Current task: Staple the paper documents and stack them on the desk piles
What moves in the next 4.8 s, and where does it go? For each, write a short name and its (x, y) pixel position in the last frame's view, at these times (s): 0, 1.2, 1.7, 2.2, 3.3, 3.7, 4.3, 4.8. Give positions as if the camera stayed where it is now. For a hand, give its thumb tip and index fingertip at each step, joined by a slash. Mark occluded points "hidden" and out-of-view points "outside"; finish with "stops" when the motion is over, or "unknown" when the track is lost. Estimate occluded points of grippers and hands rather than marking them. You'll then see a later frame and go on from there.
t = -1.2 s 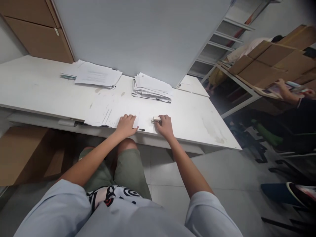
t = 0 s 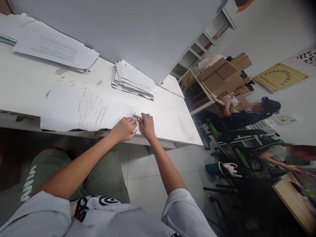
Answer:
paper with printed rows: (110, 116) (110, 116) (105, 110) (128, 58) (137, 80) stops
large paper with black-marked edge: (63, 108) (63, 108) (63, 108) (63, 108) (83, 115) (92, 116) (87, 118) (105, 122)
left hand: (136, 130)/(135, 128) (133, 128)/(134, 127) (98, 109)/(106, 104) (129, 75)/(133, 63) (131, 138)/(132, 118) (129, 133)/(136, 126) (127, 125)/(133, 119) (138, 147)/(142, 132)

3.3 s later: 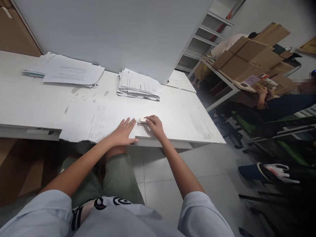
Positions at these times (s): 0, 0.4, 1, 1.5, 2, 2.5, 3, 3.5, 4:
large paper with black-marked edge: (94, 124) (101, 125) (98, 126) (112, 129) (115, 132) (118, 132) (118, 133) (117, 132) (116, 131)
left hand: (138, 141)/(138, 122) (137, 136)/(143, 129) (132, 130)/(138, 123) (146, 149)/(150, 135) (131, 119)/(130, 111) stops
right hand: (147, 120)/(143, 119) (148, 118)/(145, 120) (149, 118)/(146, 120) (149, 118)/(146, 121) (153, 119)/(150, 116) (145, 111)/(150, 105) (136, 114)/(140, 109) (136, 113)/(138, 112) (136, 113)/(138, 112)

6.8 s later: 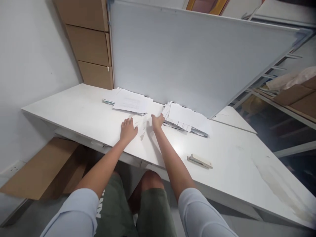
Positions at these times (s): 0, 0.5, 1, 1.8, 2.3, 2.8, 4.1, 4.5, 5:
paper with text paragraphs: (132, 102) (132, 102) (132, 102) (132, 109) (151, 133) (170, 145) (170, 152) (175, 153) (173, 153)
left hand: (136, 127)/(132, 119) (136, 126)/(132, 119) (136, 127)/(133, 120) (136, 127)/(133, 122) (138, 122)/(135, 118) (154, 141)/(156, 137) (180, 171)/(183, 170) (185, 174)/(192, 172) (181, 173)/(192, 164)
right hand: (153, 116)/(159, 113) (178, 123)/(178, 122) (164, 115)/(164, 113) (143, 122)/(140, 117) (169, 153)/(163, 144) (190, 162)/(192, 152) (198, 163)/(199, 152) (204, 168)/(198, 152) (206, 166)/(197, 152)

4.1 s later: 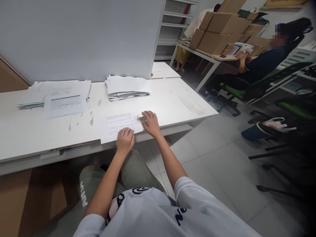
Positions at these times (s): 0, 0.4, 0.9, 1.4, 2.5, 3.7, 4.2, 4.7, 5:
cream stapler: (142, 118) (142, 117) (141, 117) (143, 117) (144, 117) (144, 113) (145, 113) stops
paper with text paragraphs: (120, 126) (124, 124) (124, 124) (101, 135) (128, 85) stops
paper with dark header stripe: (64, 105) (64, 105) (64, 105) (64, 105) (64, 108) (118, 125) (121, 125) (128, 123) (126, 124)
left hand: (132, 134)/(135, 133) (137, 134)/(141, 130) (134, 135)/(139, 124) (109, 141)/(114, 129) (92, 108)/(86, 100) (132, 127)/(139, 123) (138, 129)/(144, 126) (141, 108)/(142, 103) (142, 104)/(144, 102)
right hand: (143, 121)/(141, 113) (148, 122)/(141, 113) (148, 120)/(140, 114) (146, 120)/(141, 110) (145, 119)/(143, 112) (145, 115)/(143, 108) (146, 116)/(143, 110) (149, 109)/(146, 108) (149, 108)/(146, 107)

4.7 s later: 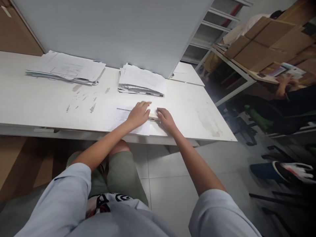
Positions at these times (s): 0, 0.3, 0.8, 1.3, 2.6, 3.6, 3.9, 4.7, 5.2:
cream stapler: (154, 116) (152, 116) (149, 117) (147, 117) (149, 118) (149, 120) (150, 117) (155, 117) (149, 116)
paper with dark header stripe: (129, 120) (128, 120) (125, 121) (136, 25) (142, 78) stops
faintly printed white paper: (72, 67) (72, 67) (72, 67) (72, 67) (68, 71) (100, 101) (124, 111) (128, 115) (121, 120)
left hand: (149, 108)/(152, 103) (152, 103)/(154, 101) (131, 136)/(134, 122) (123, 47)/(125, 45) (90, 87)/(82, 77) (109, 114)/(118, 105) (139, 127)/(144, 115) (151, 109)/(150, 101) (126, 137)/(131, 122)

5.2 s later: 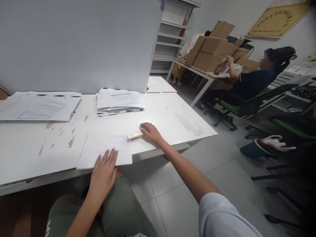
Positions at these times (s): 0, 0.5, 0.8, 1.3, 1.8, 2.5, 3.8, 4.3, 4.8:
cream stapler: (136, 136) (135, 136) (136, 137) (139, 140) (139, 139) (139, 136) (143, 134) (135, 139) (137, 139)
faintly printed white paper: (105, 151) (119, 112) (124, 96) (121, 101) stops
paper with short text lines: (47, 105) (47, 105) (47, 105) (49, 113) (61, 127) (119, 137) (120, 141) (83, 164) (113, 82)
paper with rectangular border: (31, 115) (31, 115) (31, 115) (31, 115) (30, 129) (49, 125) stops

